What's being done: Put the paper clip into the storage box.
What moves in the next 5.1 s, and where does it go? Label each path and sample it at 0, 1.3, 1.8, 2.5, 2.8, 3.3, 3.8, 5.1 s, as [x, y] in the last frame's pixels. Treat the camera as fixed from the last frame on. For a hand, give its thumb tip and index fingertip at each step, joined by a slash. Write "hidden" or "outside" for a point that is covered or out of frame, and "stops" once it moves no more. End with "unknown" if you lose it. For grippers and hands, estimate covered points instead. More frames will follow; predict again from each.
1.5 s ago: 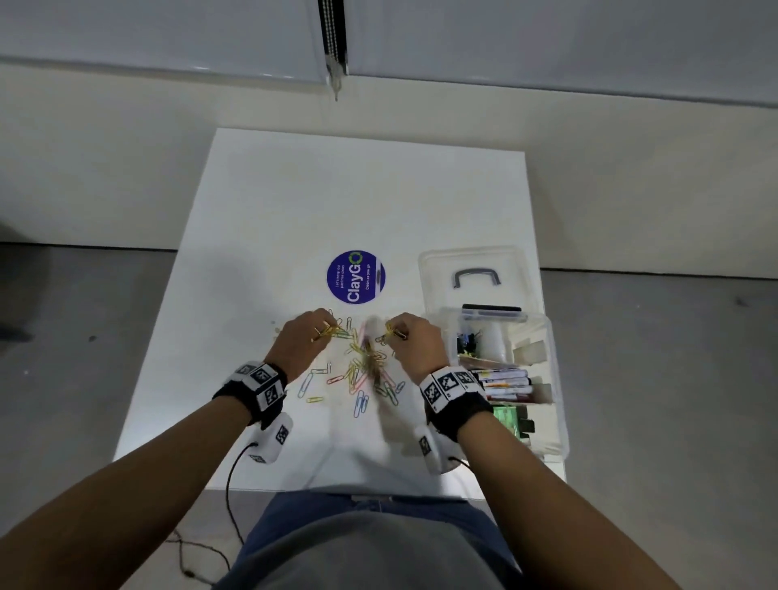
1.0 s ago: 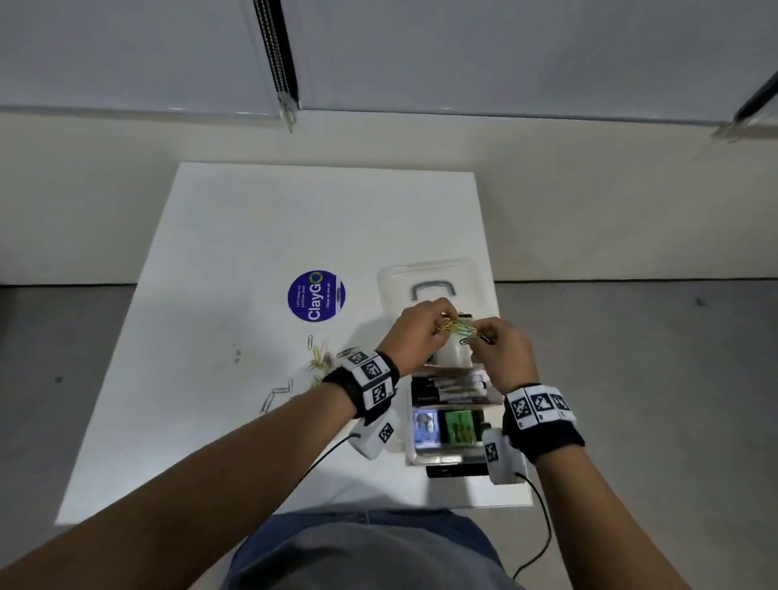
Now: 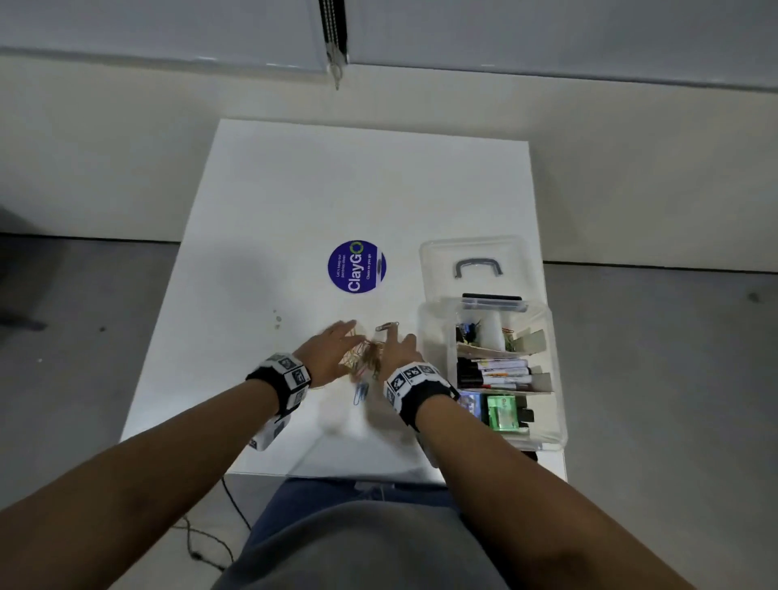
bunch of colored paper clips: [362, 353] [370, 327] [521, 318] hidden hidden hidden hidden hidden
bunch of colored paper clips: hidden hidden hidden [373, 372] [365, 378] [351, 373] [358, 370] [518, 312]
left hand: [347, 366]/[362, 334] [356, 334]/[356, 331] [512, 321]/[520, 309] [355, 333]/[354, 303] [337, 389]/[356, 351] [319, 381]/[329, 354] [343, 377]/[349, 365] [507, 315]/[512, 307]
right hand: [380, 363]/[392, 329] [409, 327]/[404, 327] [535, 330]/[528, 320] [409, 330]/[413, 308] [373, 353]/[379, 316] [381, 404]/[376, 361] [381, 374]/[383, 351] [541, 326]/[536, 310]

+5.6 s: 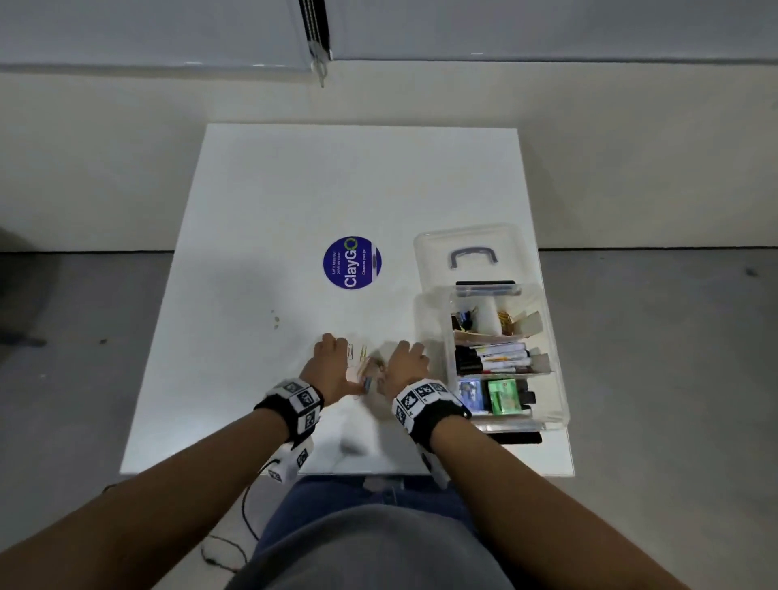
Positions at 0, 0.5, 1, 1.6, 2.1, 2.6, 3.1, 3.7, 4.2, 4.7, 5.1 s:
bunch of colored paper clips: [367, 367] [364, 363] [371, 331] [523, 311] hidden hidden hidden hidden hidden hidden hidden
left hand: [365, 391]/[346, 352] [348, 365]/[353, 359] [362, 333]/[359, 333] [515, 310]/[519, 296] [346, 336]/[350, 331] [326, 366]/[331, 364] [316, 352]/[332, 352] [333, 369]/[335, 369] [352, 346]/[352, 351] [341, 361]/[350, 354] [330, 336]/[334, 338]
right hand: [384, 378]/[401, 348] [389, 368]/[389, 356] [393, 329]/[395, 330] [534, 313]/[533, 299] [405, 346]/[395, 330] [404, 370]/[403, 350] [400, 385]/[403, 351] [395, 383]/[402, 364] [392, 362]/[379, 361] [370, 365]/[373, 355] [391, 378]/[391, 343]

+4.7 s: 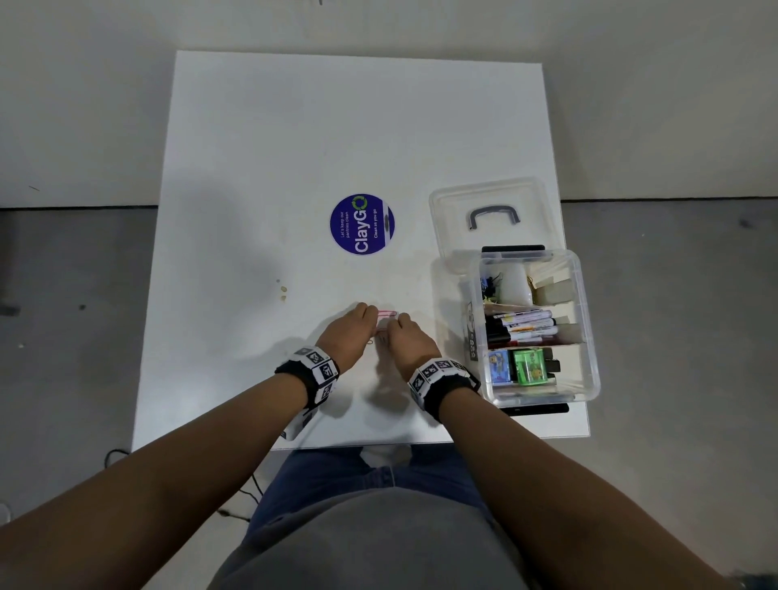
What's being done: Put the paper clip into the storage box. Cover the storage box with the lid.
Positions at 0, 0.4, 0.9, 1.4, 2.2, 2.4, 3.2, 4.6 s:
clear plastic storage box: [530, 326] [530, 326] [530, 326] [530, 326] [530, 326] [530, 326] [455, 319] [413, 299]
clear lid with grey handle: [492, 219] [492, 219] [492, 219] [492, 219] [492, 219] [492, 219] [492, 219] [407, 269]
left hand: [358, 332]/[367, 325] [346, 306]/[351, 309] [365, 337]/[364, 330] [358, 345]/[379, 330] [541, 274]/[552, 272] [548, 278]/[560, 260] [421, 254]/[435, 246] [347, 256]/[340, 250]
right hand: [391, 337]/[392, 324] [411, 349]/[409, 311] [401, 295]/[392, 291] [398, 319]/[409, 305] [569, 273]/[550, 257] [583, 279]/[563, 258] [529, 275]/[516, 259] [457, 241]/[467, 207]

